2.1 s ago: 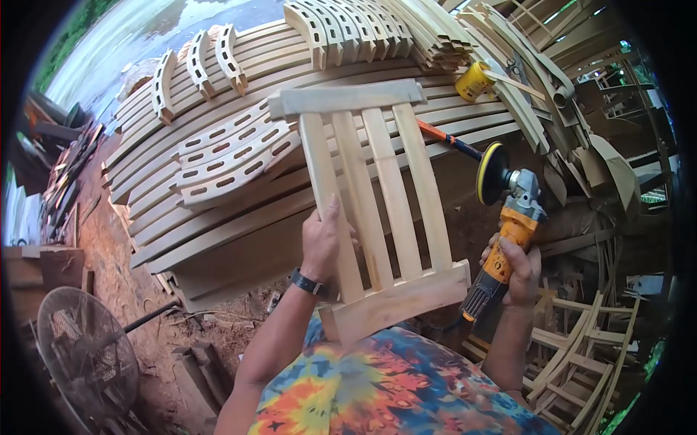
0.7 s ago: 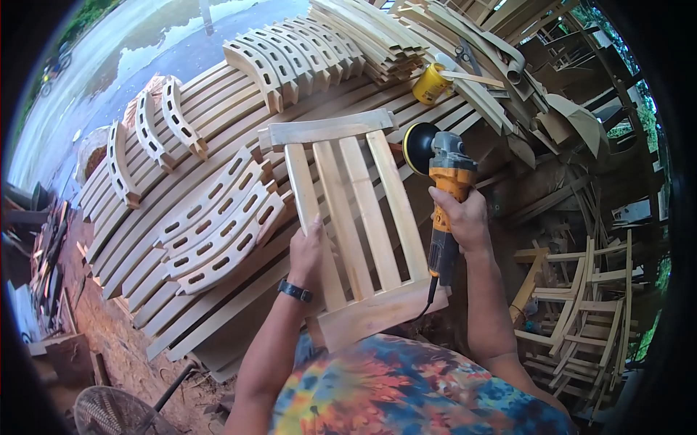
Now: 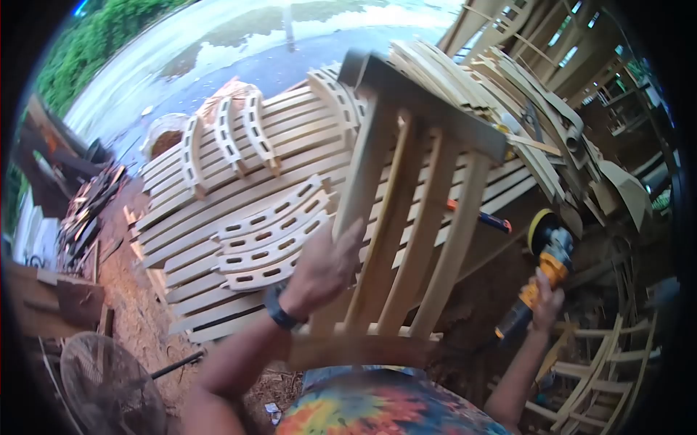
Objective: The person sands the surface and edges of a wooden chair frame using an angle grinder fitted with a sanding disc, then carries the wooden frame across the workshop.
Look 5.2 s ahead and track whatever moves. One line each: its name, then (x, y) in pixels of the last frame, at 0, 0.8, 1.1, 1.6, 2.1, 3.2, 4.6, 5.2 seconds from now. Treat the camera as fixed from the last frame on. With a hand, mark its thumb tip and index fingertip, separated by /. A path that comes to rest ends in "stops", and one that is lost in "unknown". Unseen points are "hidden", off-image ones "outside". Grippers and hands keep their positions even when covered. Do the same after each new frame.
slatted wooden chair back frame: (408, 217) (268, 172) (244, 185) (259, 194) (242, 184) (241, 197) (246, 194) (249, 192)
orange angle grinder with sanding disc: (548, 270) (526, 275) (510, 298) (495, 295) (433, 230) (288, 267) (315, 251) (286, 265)
left hand: (359, 221)/(356, 243) (290, 69)/(238, 101) (286, 136)/(252, 139) (300, 156)/(280, 154) (220, 127)/(209, 126) (213, 166)/(213, 172) (215, 167)/(214, 173) (220, 166)/(217, 172)
right hand: (536, 264)/(534, 267) (515, 276)/(521, 275) (493, 301)/(496, 310) (473, 303)/(480, 298) (414, 252)/(431, 235) (280, 294)/(295, 272) (305, 277)/(322, 251) (277, 294)/(291, 270)

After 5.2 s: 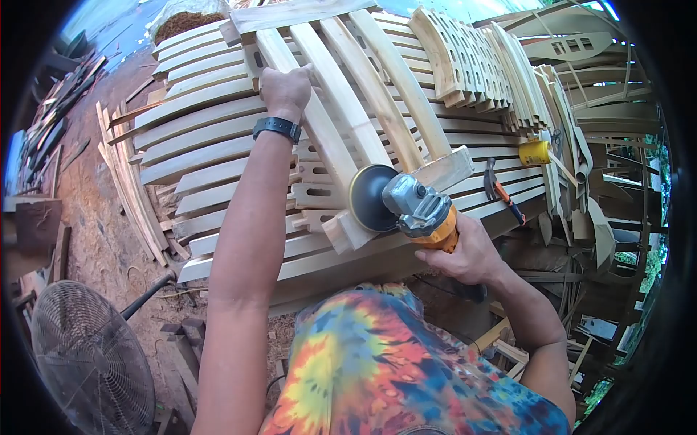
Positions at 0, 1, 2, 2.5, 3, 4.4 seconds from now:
orange angle grinder with sanding disc: (429, 221) (426, 231) (459, 207) (432, 226) (446, 213) (442, 226)
right hand: (421, 253)/(424, 225) (419, 261)/(420, 230) (450, 229)/(459, 209) (425, 256)/(427, 228) (435, 236)/(443, 214) (436, 256)/(440, 226)

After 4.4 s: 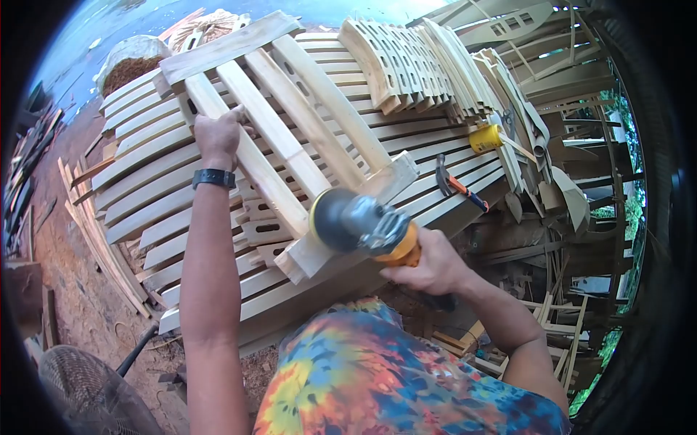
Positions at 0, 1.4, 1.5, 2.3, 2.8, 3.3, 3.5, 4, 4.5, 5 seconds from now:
orange angle grinder with sanding disc: (390, 239) (387, 249) (378, 250) (429, 199) (394, 235) (391, 226) (418, 208) (385, 246) (399, 233) (460, 196)
right hand: (388, 270)/(388, 239) (386, 280)/(384, 250) (380, 284)/(377, 252) (424, 222)/(431, 197) (392, 268)/(388, 243) (390, 255)/(391, 226) (412, 232)/(418, 208) (384, 278)/(380, 250) (396, 259)/(398, 232) (449, 214)/(460, 195)

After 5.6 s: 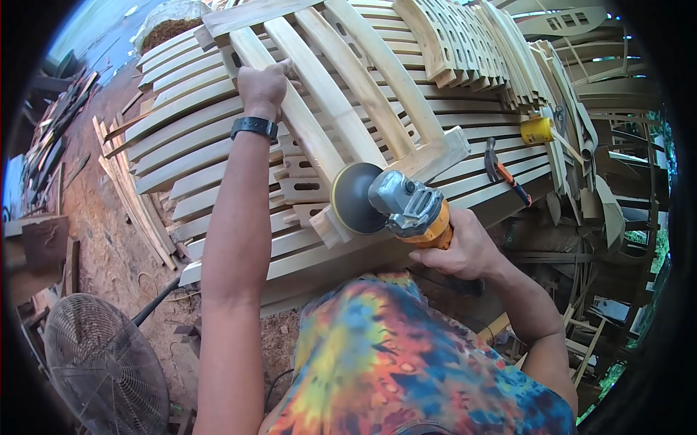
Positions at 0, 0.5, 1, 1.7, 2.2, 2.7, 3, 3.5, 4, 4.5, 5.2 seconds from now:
slatted wooden chair back frame: (342, 100) (343, 100) (342, 101) (343, 99) (342, 100) (339, 104) (341, 106) (338, 104) (355, 93) stops
orange angle grinder with sanding disc: (421, 219) (435, 202) (457, 197) (421, 211) (494, 170) (426, 218) (458, 194) (532, 196) (519, 227) (533, 201) (544, 183)
left hand: (288, 55)/(281, 62) (288, 59)/(271, 62) (289, 55)/(282, 62) (288, 56)/(281, 63) (288, 54)/(282, 61) (291, 57)/(284, 62) (290, 59)/(282, 63) (283, 59)/(268, 61) (428, 218)/(392, 173) (471, 241)/(455, 216) (517, 254)/(537, 217)
right hand: (417, 252)/(416, 223) (428, 230)/(432, 202) (446, 225)/(452, 202) (413, 242)/(417, 212) (478, 189)/(492, 172) (424, 248)/(428, 216) (455, 220)/(463, 196) (516, 204)/(528, 192) (518, 224)/(511, 218) (533, 204)/(522, 195) (542, 178)/(528, 171)

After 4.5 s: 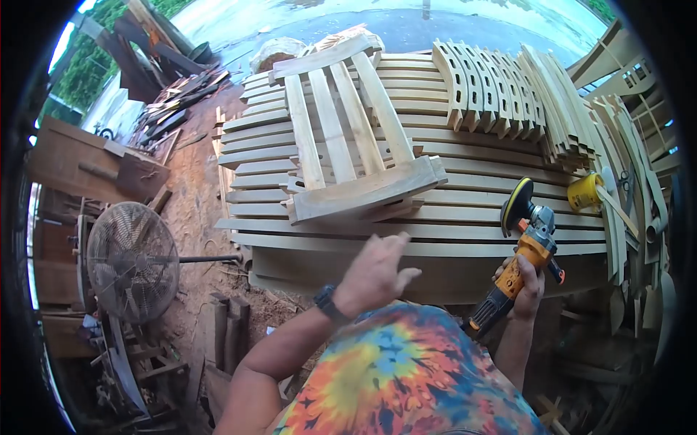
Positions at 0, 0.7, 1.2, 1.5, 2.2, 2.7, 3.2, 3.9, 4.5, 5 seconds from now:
slatted wooden chair back frame: (348, 125) (348, 125) (348, 125) (348, 125) (348, 125) (340, 122) (318, 137) outside outside outside
orange angle grinder with sanding disc: (528, 252) (554, 236) (528, 216) (497, 198) (476, 192) (478, 194) (478, 193) (468, 209) (464, 273) (452, 337)
left hand: (416, 269)/(406, 237) (496, 320)/(532, 276) (512, 283)/(500, 265) (496, 257)/(475, 234) (301, 158)/(276, 143) (304, 122)/(311, 135) (272, 170)/(271, 159) outside outside outside
right hand: (523, 254)/(517, 245) (554, 231)/(542, 224) (519, 226)/(515, 219) (477, 209)/(481, 208) (460, 209)/(467, 205) (461, 208)/(469, 202) (461, 207)/(469, 205) (447, 201)/(445, 204) (406, 290)/(408, 289) (421, 348)/(423, 344)

